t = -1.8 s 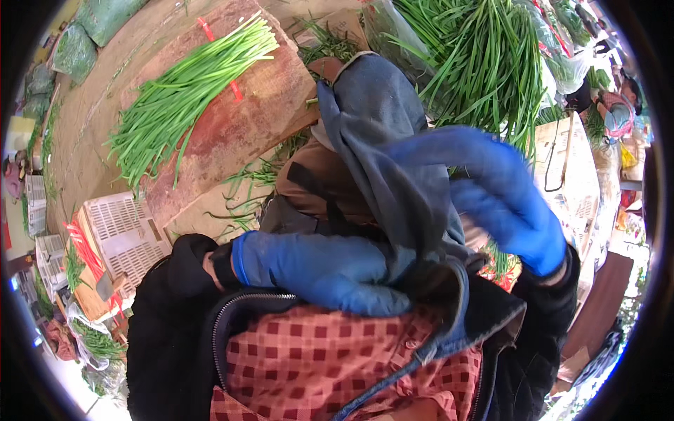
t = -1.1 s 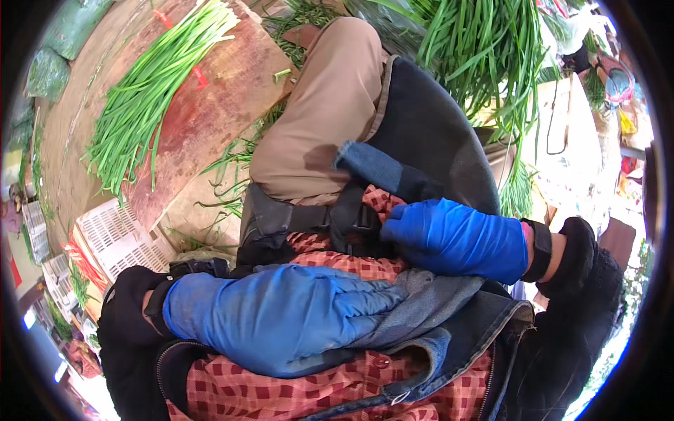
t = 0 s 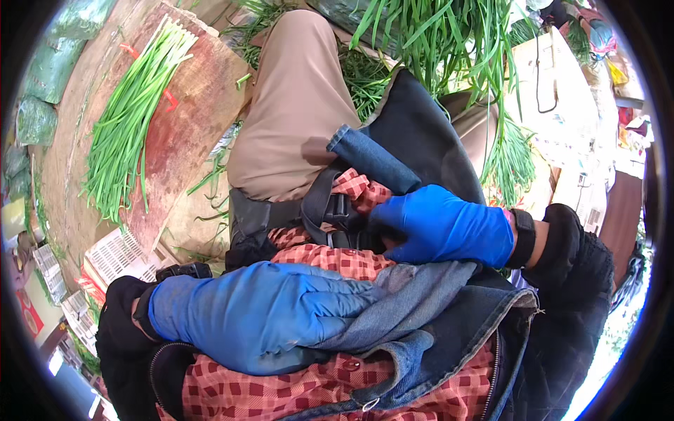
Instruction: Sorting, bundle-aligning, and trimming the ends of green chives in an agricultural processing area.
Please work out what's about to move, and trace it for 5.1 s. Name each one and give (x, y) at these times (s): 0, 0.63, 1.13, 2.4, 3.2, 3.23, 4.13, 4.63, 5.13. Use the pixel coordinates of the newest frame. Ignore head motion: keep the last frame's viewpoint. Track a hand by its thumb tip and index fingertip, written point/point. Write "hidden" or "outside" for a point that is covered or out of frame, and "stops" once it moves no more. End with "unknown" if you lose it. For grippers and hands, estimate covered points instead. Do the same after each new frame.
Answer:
left hand: (308, 350)/(367, 316) (308, 342)/(368, 305) (362, 202)/(369, 213) (401, 155)/(405, 147) (352, 151)/(350, 147) (362, 177)/(363, 172) (374, 226)/(370, 208) (357, 222)/(360, 191) (365, 245)/(363, 192)
right hand: (390, 249)/(382, 230) (391, 255)/(380, 237) (401, 234)/(380, 229) (356, 119)/(348, 115) (413, 195)/(400, 192) (415, 205)/(402, 202) (391, 231)/(385, 217) (443, 246)/(384, 239) (445, 330)/(403, 317)

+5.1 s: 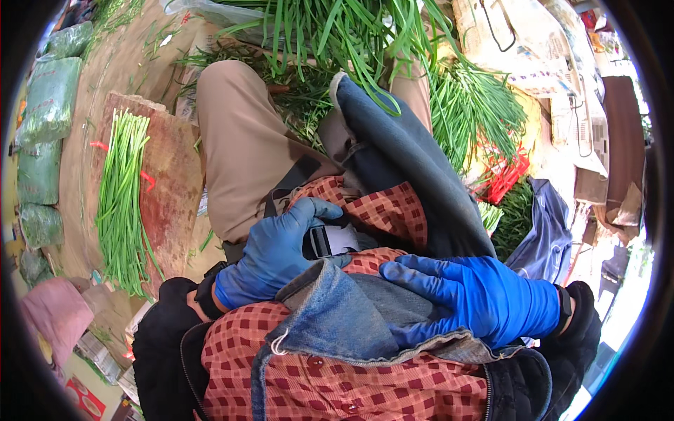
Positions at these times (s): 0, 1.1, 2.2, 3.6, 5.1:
left hand: (346, 258)/(331, 209) (361, 197)/(361, 168) unknown
right hand: (444, 323)/(382, 324) (385, 191)/(358, 171) (259, 186)/(242, 183) unknown

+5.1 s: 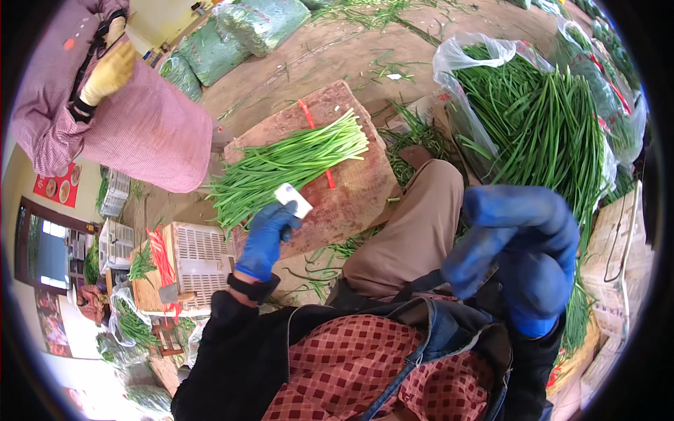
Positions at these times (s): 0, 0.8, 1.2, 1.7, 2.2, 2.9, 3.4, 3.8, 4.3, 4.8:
small white packet: (293, 200) (319, 200) stops
left hand: (284, 203)/(285, 211) (321, 237)/(318, 219) (405, 333)/(434, 318) (377, 381)/(408, 384) (440, 307)/(446, 288) (461, 230)/(478, 216) (468, 194)/(478, 171) (412, 192)/(418, 173) (430, 179)/(435, 152) (423, 218)/(424, 194)
right hand: (519, 243)/(452, 173) (578, 271)/(543, 104) (441, 304)/(433, 290) (455, 357)/(444, 346) (539, 271)/(546, 257) (475, 217)/(477, 211) (520, 143)/(521, 134) (490, 164)/(488, 160) (504, 139)/(507, 134) (498, 172)/(493, 173)

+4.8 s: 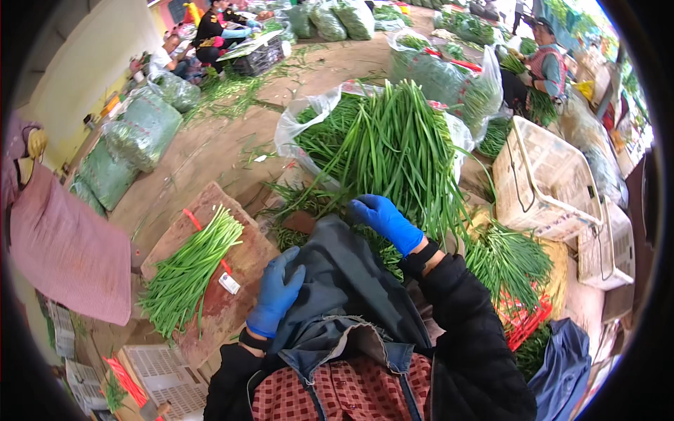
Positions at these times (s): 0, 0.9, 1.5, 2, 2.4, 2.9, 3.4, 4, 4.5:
left hand: (304, 267)/(298, 249) (343, 265)/(345, 251) (335, 267)/(336, 252) (316, 275)/(312, 250) (295, 337)/(283, 320) (315, 399)/(299, 388) (280, 396)/(292, 386) (261, 344)/(276, 341) (277, 381)/(284, 377)
right hand: (353, 202)/(353, 204) (368, 109)/(375, 108) (371, 92)/(376, 91) (349, 112)/(355, 107) (290, 325)/(277, 319) (319, 350)/(316, 341) (334, 328)/(343, 323) (415, 305)/(429, 309) (327, 331)/(318, 313)

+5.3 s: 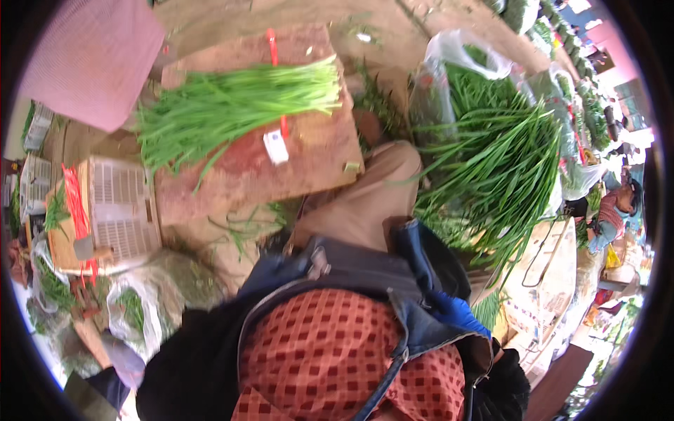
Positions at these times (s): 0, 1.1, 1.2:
right hand: (424, 311)/(425, 290) (297, 276)/(302, 258) (295, 276)/(300, 259)

